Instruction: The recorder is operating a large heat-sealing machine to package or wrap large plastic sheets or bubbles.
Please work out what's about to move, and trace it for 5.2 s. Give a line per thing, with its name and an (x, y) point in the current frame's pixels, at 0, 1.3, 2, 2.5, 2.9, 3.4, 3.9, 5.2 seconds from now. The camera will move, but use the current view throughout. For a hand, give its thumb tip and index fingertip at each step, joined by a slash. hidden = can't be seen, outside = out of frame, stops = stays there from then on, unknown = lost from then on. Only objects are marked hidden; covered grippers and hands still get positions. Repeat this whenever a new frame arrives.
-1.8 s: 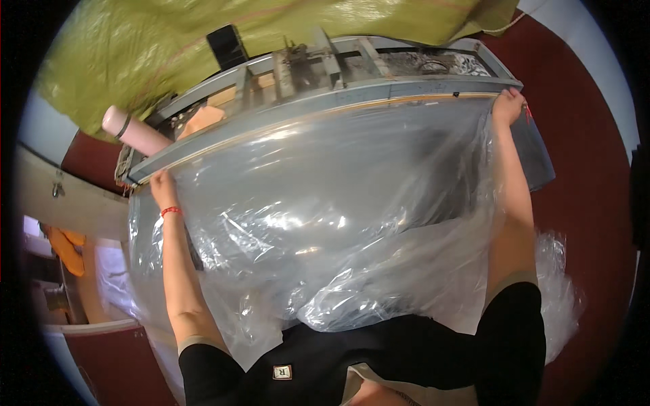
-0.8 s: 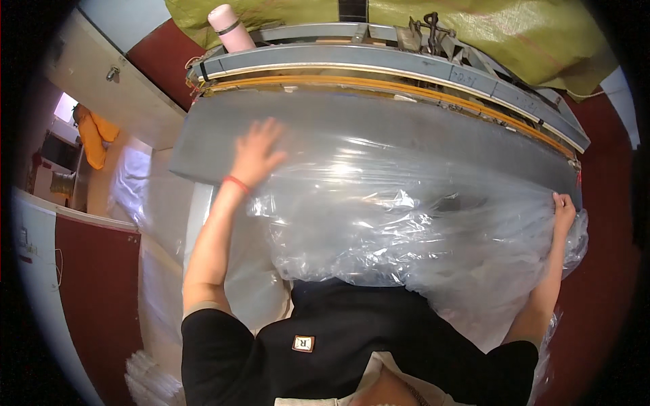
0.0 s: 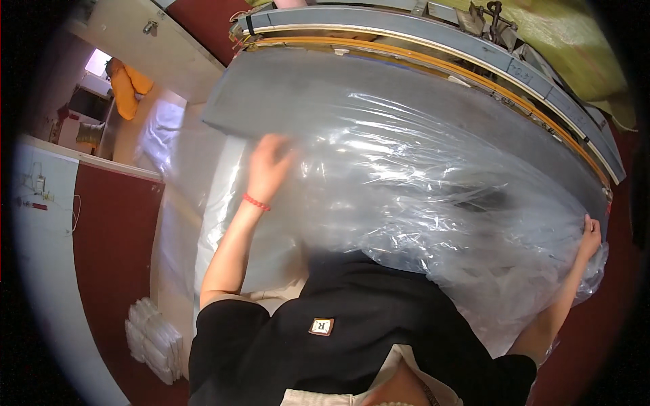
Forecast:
clear plastic sheet: (427, 203) (438, 194) (441, 177) (451, 173) (437, 181) (476, 215) (496, 265) (514, 335)
left hand: (291, 152)/(287, 143) (332, 111)/(326, 90) (294, 45)/(293, 49) (281, 42)/(281, 44) (291, 45)/(290, 44) (377, 210)/(385, 201) (458, 240)/(473, 233) (291, 185)/(292, 180)
right hand: (589, 215)/(589, 222) (589, 218)/(589, 226) (591, 172)/(590, 175) (592, 164)/(593, 167) (611, 209)/(614, 209) (513, 300)/(512, 305) (496, 339)/(495, 342) outside

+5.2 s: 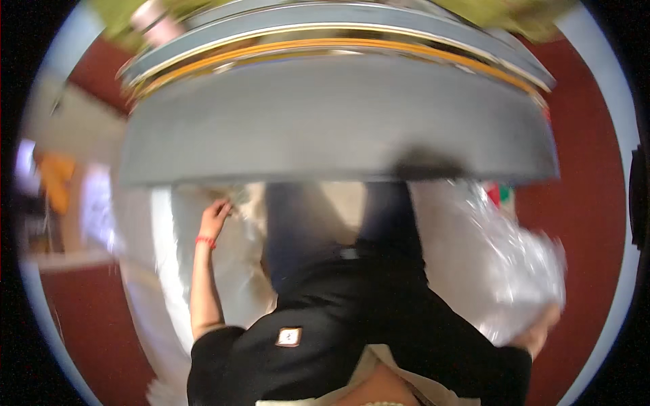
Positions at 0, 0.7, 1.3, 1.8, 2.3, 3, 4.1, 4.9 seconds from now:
clear plastic sheet: hidden (146, 221) (164, 281) (285, 223) (273, 139) (372, 137) (295, 166) (234, 222)
left hand: (230, 206)/(229, 200) (152, 248)/(150, 246) (255, 215)/(259, 208) (313, 240)/(312, 223) (74, 99)/(67, 96) (165, 97)/(152, 93) (180, 333)/(178, 340) (127, 305)/(122, 297)
right hand: (530, 354)/(533, 351) (517, 117)/(522, 100) (297, 254)/(272, 208) (575, 193)/(573, 187) unknown

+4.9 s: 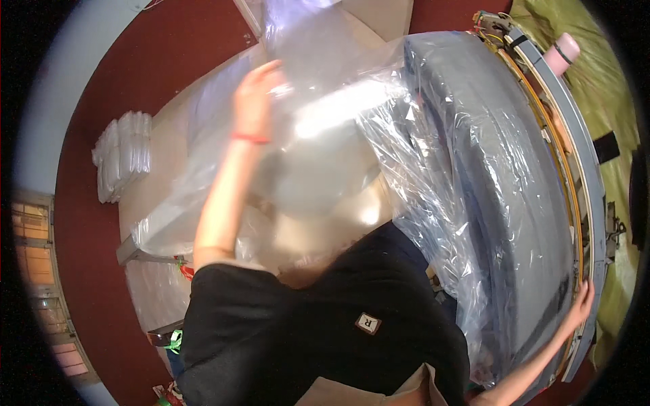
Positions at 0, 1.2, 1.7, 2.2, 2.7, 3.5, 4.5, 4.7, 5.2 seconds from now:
clear plastic sheet: (437, 188) (552, 282) (499, 306) (489, 305) (504, 313) (511, 319) (497, 244) (511, 221) (473, 213)
left hand: (269, 83)/(271, 74) (624, 189)/(631, 194) (538, 117)/(538, 113) (511, 119)/(505, 115) (513, 121)/(508, 115) (521, 138)/(515, 135) (425, 33)/(426, 32) outside (473, 93)/(476, 82)
right hand: (586, 286)/(589, 277) (516, 309)/(516, 294) outside outside (491, 387)/(498, 387) (526, 388)/(517, 393) (530, 384)/(529, 387) (533, 380)/(529, 383) (527, 386)/(524, 389)

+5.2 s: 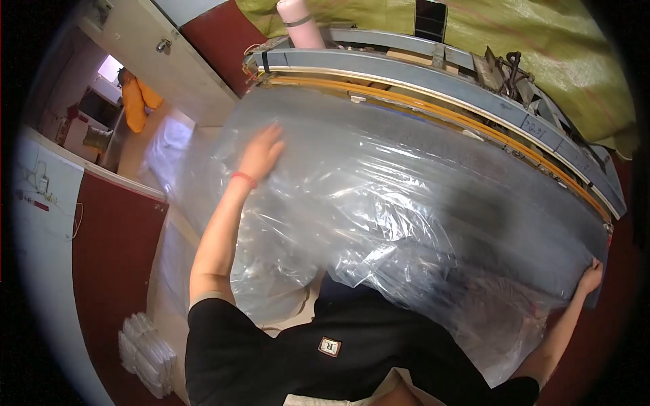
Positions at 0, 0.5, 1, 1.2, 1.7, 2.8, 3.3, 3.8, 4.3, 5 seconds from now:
clear plastic sheet: (371, 223) (388, 232) (463, 235) (464, 223) (471, 222) (362, 234) (409, 255) (457, 248) (495, 243) (505, 243)
left hand: (282, 144)/(280, 131) (293, 124)/(287, 121) (273, 88)/(275, 91) (280, 87)/(281, 92) (276, 83)/(278, 85) (258, 153)/(261, 149) (294, 243)/(297, 241) (200, 99)/(193, 91) (268, 95)/(260, 91) (573, 275)/(572, 272)
right hand: (596, 260)/(597, 262) (608, 291)/(609, 291) (612, 245)/(611, 246) (605, 221)/(604, 224) (607, 218)/(605, 220) (436, 151)/(446, 114) (570, 202)/(569, 198) (606, 278)/(603, 287) (601, 271)/(601, 277) (600, 273)/(599, 277)

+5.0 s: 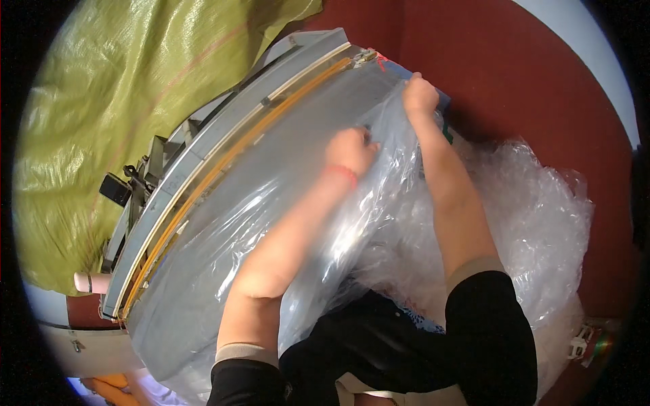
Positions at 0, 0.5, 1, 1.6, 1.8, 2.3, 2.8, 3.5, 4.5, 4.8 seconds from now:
clear plastic sheet: (295, 223) (271, 266) (272, 284) (246, 289) (247, 287) (252, 288) (248, 280) (243, 263) (204, 347) (224, 345)
left hand: (370, 143)/(367, 143) (291, 346)/(297, 343) (150, 363)/(143, 354) (165, 296)/(153, 290) (163, 294)/(156, 291) (157, 280)/(154, 284) (133, 289)/(137, 288) (130, 303)/(133, 306) (150, 362)/(148, 361) (175, 373)/(176, 369)
right hand: (411, 81)/(417, 83) (405, 80)/(415, 81) (415, 75)/(423, 75) (417, 74)/(425, 74) (418, 72)/(426, 73) (446, 77)/(445, 78) (434, 56)/(429, 61) (341, 64)/(349, 66) (158, 267)/(145, 251) (173, 300)/(174, 295)

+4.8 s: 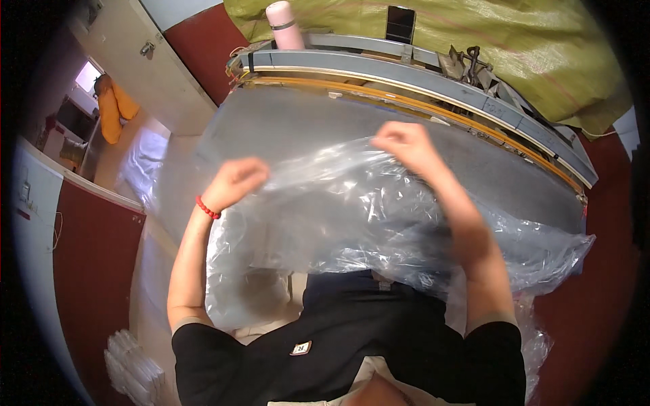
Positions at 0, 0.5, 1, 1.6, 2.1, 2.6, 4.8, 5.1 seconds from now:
clear plastic sheet: (371, 223) (383, 252) (427, 224) (439, 218) (466, 224) (442, 215) (400, 227) (397, 222)
left hand: (268, 178)/(270, 175) (189, 176)/(192, 173) (230, 118)/(222, 113) (518, 243)/(518, 238) (546, 242)/(547, 237) (549, 267)/(555, 260) (282, 182)/(273, 169) (315, 165)/(314, 141)
right hand: (383, 144)/(386, 142) (592, 262)/(590, 270) (580, 242)/(582, 247) (579, 238)/(580, 243) stops

